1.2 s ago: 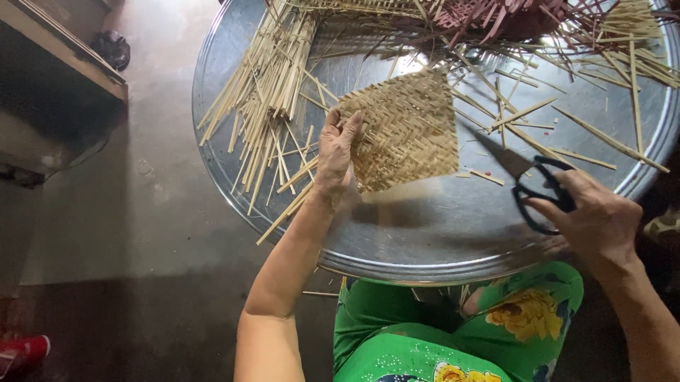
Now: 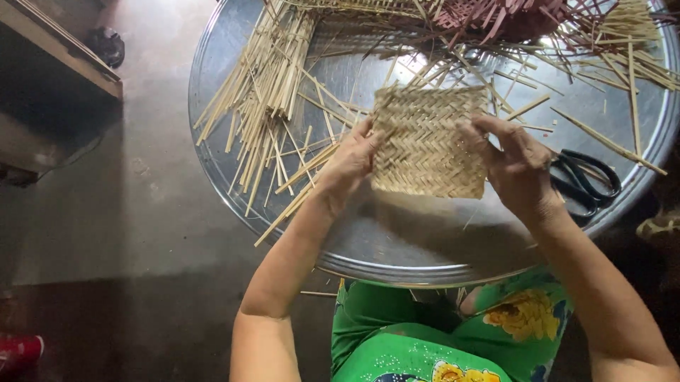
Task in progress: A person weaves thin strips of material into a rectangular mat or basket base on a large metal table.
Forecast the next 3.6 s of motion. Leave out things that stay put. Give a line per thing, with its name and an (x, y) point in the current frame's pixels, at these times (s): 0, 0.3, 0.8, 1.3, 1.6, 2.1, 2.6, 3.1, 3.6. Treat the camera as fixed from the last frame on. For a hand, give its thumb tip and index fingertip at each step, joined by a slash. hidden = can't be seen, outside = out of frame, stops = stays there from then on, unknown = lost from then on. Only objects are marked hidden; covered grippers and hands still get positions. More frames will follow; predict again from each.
small woven straw mat: (429, 142) (426, 140) (428, 140) (420, 156) (420, 160) (425, 159) (440, 135) (380, 96) outside
left hand: (386, 133)/(394, 118) (381, 121)/(388, 113) (368, 115)/(383, 113) (363, 125)/(372, 117) (371, 113)/(384, 112) (370, 109)/(375, 104) (397, 135)/(397, 117) (361, 123)/(355, 104) outside
right hand: (479, 133)/(461, 122) (469, 131)/(454, 118) (480, 123)/(463, 141) (469, 131)/(461, 155) (449, 138)/(447, 156) (450, 136)/(448, 158) (491, 110)/(461, 113) (490, 121)/(482, 101) (475, 133)/(457, 123)

